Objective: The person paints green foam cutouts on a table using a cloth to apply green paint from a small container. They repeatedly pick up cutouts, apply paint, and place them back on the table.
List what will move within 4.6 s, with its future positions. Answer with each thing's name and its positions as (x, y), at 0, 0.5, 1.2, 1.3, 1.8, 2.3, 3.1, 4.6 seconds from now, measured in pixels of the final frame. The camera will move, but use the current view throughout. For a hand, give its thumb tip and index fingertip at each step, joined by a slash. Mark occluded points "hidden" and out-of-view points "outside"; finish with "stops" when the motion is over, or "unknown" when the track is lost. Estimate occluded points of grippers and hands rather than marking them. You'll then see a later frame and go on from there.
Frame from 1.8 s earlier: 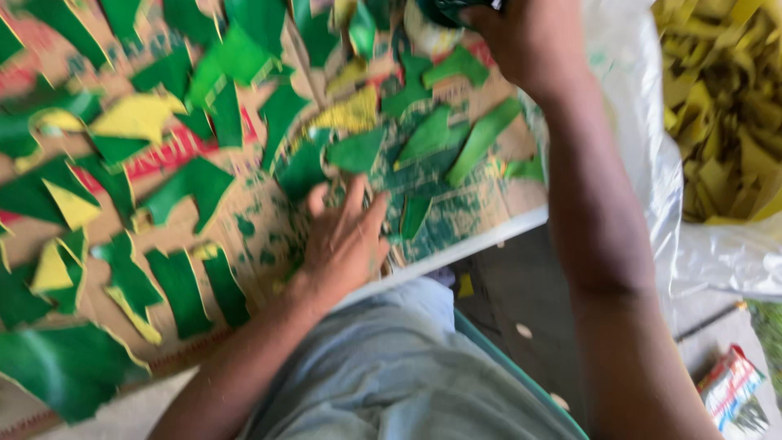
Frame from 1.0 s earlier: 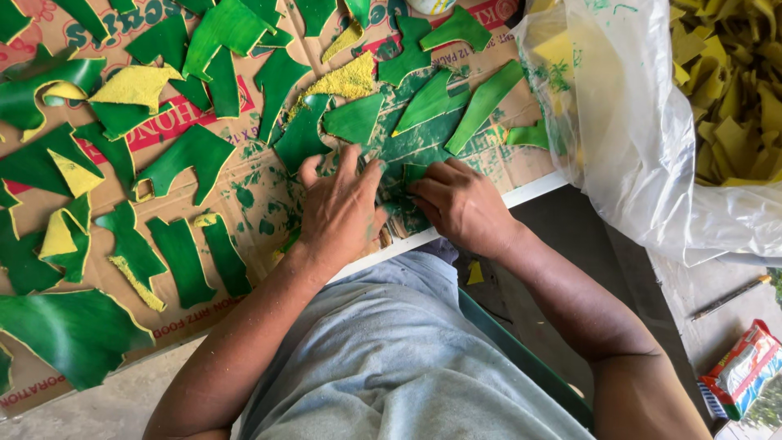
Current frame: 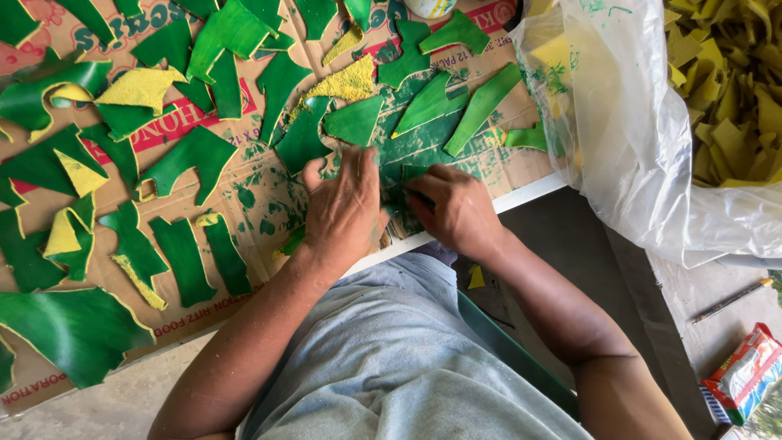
paint-soaked green cloth wad: (414, 197) (495, 145) (473, 148) (469, 150) (477, 152) (462, 163) (463, 177) (459, 179)
small rectangular green cutout: (413, 175) (409, 182) (412, 187) (413, 188) (365, 181) (278, 188) (275, 179) (275, 179)
triangular green cutout: (354, 122) (354, 122) (354, 122) (354, 122) (354, 122) (354, 122) (354, 122) (394, 134)
left hand: (382, 207)/(376, 149) (402, 216)/(386, 188) (395, 221)/(382, 184) (394, 213)/(384, 191) (356, 216)/(339, 196) (269, 212)/(247, 189) (251, 60)/(218, 19) (367, 136)/(359, 117)
right hand: (413, 194)/(412, 182) (492, 152)/(501, 138) (480, 160)/(485, 146) (474, 158)/(478, 144) (476, 160)/(482, 155) (465, 171)/(468, 165) (468, 180)/(463, 171) (462, 183)/(458, 176)

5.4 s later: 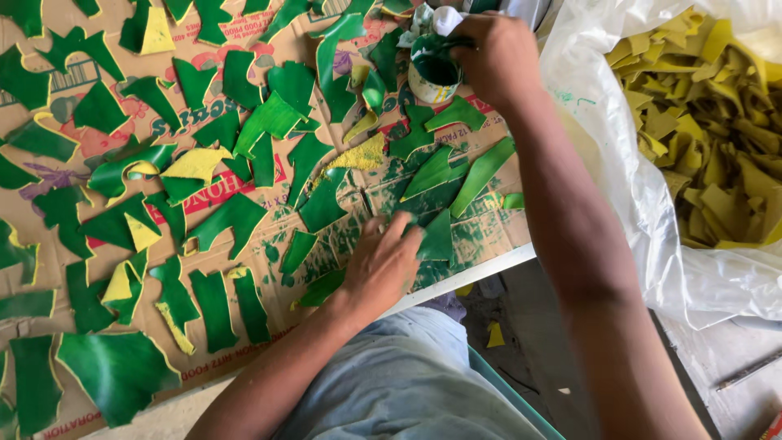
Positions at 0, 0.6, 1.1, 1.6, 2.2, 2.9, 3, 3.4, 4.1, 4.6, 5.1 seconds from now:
paint-soaked green cloth wad: (452, 44) (455, 51) (438, 208) (452, 246) (434, 224) (451, 250) (448, 238) (439, 207) (433, 202) (488, 201) (469, 217)
triangular green cutout: (436, 238) (424, 235) (422, 234) (423, 233) (418, 240) (423, 236) (423, 234) (422, 237) (425, 238) (424, 244) (271, 188)
left hand: (412, 262)/(413, 241) (399, 267)/(400, 245) (396, 259)/(396, 241) (378, 253)/(384, 228) (390, 253)/(392, 215) (391, 253)/(390, 214) (390, 253)/(390, 213) (387, 254)/(390, 217) (374, 271)/(371, 226) (411, 270)/(399, 257) (274, 244)/(247, 205)
right hand: (453, 54)/(455, 37) (456, 69)/(454, 51) (431, 221)/(432, 210) (444, 256)/(441, 242) (431, 237)/(429, 225) (455, 244)/(452, 232) (452, 244)/(450, 232) (436, 220)/(434, 209) (433, 210)/(432, 200) (485, 206)/(492, 200) (476, 225)/(476, 218)

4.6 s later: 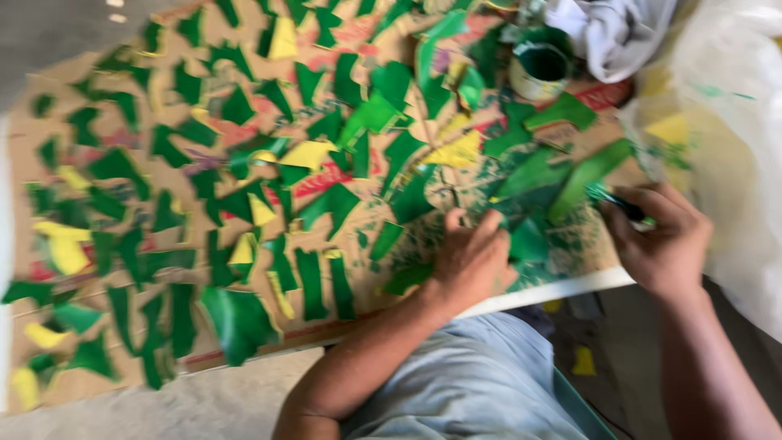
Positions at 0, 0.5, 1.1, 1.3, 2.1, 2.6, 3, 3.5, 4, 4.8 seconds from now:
paint-soaked green cloth wad: (610, 200) (585, 218) (570, 213) (577, 210) (571, 212) stops
triangular green cutout: (528, 241) (384, 174) (279, 156) (247, 174) (413, 117) (431, 104) (434, 111) stops
left hand: (511, 267)/(499, 251) (382, 224)/(364, 188) (284, 200)/(255, 174) (254, 216)/(223, 189) (418, 147)/(394, 125) (420, 129)/(414, 111) (300, 122)/(289, 101) (293, 163)/(295, 157) (267, 152)/(267, 143) (353, 141)/(335, 120)
right hand: (606, 205)/(616, 199) (592, 226)/(594, 219) (573, 219)/(572, 210) (581, 213)/(580, 207) (574, 217)/(574, 205) (578, 221)/(577, 210) (580, 218)/(578, 210) (572, 217)/(571, 208) stops

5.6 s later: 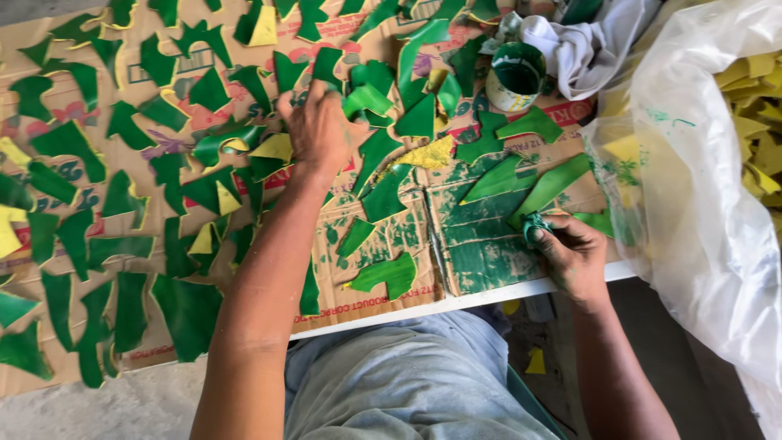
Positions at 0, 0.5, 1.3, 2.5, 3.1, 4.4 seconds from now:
paint-soaked green cloth wad: (535, 227) (540, 225) (542, 225) (523, 56) (524, 173) (456, 262)
notched green cutout with a pointed tail: (386, 274) (386, 274) (394, 269) (480, 240) (474, 234) (482, 230)
left hand: (365, 120)/(339, 107) (347, 161)/(341, 141) (377, 294)/(366, 263) (442, 275)/(437, 259) (443, 270)/(438, 259) (446, 272)/(439, 235)
right hand: (538, 233)/(538, 223) (542, 231)/(543, 222) (544, 229)/(543, 219) (532, 66)/(531, 66) (522, 182)/(525, 170) (469, 262)/(467, 248)

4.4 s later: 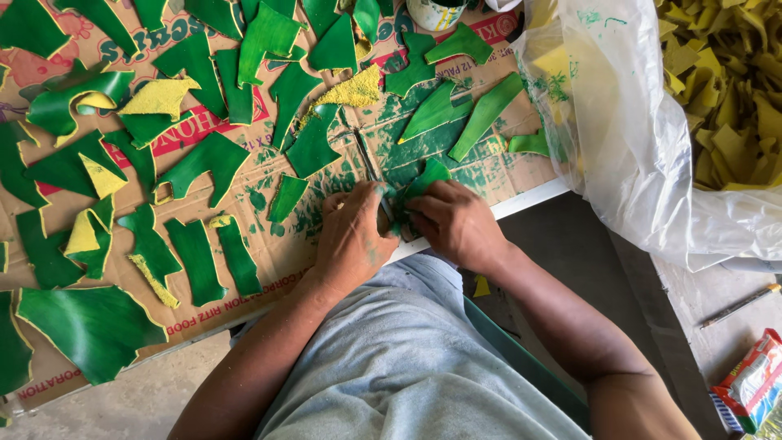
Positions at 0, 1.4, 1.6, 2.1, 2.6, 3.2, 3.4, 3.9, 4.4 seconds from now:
paint-soaked green cloth wad: (407, 218) (442, 182) (401, 218) (403, 221) (466, 182) (451, 151) (419, 212) (440, 166) (462, 151)
notched green cutout with a pointed tail: (426, 178) (419, 193) (423, 179) (427, 184) (424, 193) (422, 192) (425, 181) (419, 196) (421, 195)
left hand: (396, 230)/(384, 191) (396, 227)/(385, 179) (386, 224)/(385, 172) (383, 225)/(384, 173) (385, 225)/(384, 177) stops
right hand: (420, 215)/(416, 201) (437, 199)/(434, 188) (417, 219)/(414, 207) (419, 222)/(415, 210) (462, 187)/(462, 176) (442, 164)/(442, 152) (429, 209)/(427, 196) (432, 184)/(433, 177) (456, 168)/(456, 156)

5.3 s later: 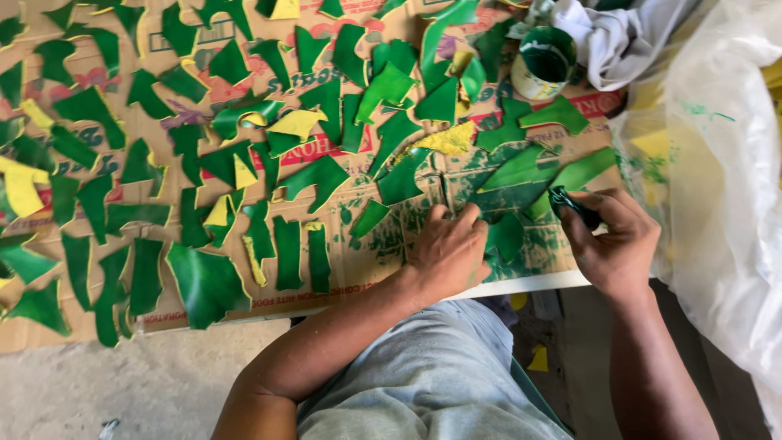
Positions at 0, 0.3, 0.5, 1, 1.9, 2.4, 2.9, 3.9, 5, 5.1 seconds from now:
paint-soaked green cloth wad: (565, 202) (563, 204) (558, 202) (553, 199) (506, 201) (356, 224) (525, 242) (576, 239) (506, 271) (527, 273)
small rectangular green cutout: (369, 219) (369, 219) (369, 219) (369, 219) (376, 217) (380, 215) (384, 225) (513, 230) stops
notched green cutout with a pointed tail: (505, 236) (502, 237) (500, 230) (494, 238) (341, 183) (275, 171) (357, 194) (371, 205) stops
left hand: (484, 267)/(475, 241) (481, 264)/(467, 244) (482, 259)/(470, 246) (476, 252)/(467, 245) (343, 204)/(319, 184) (289, 204)/(263, 190) (366, 214)/(339, 189) (481, 240)/(488, 219) (466, 238)/(484, 203) (474, 250)/(482, 218)
right hand: (567, 211)/(575, 199) (563, 208)/(570, 207) (559, 207)/(569, 211) (554, 205)/(562, 205) (506, 203)/(503, 192) (363, 234)/(353, 221) (534, 249)/(529, 235) (579, 247)/(577, 236) (519, 282)/(513, 269) (537, 282)/(531, 267)

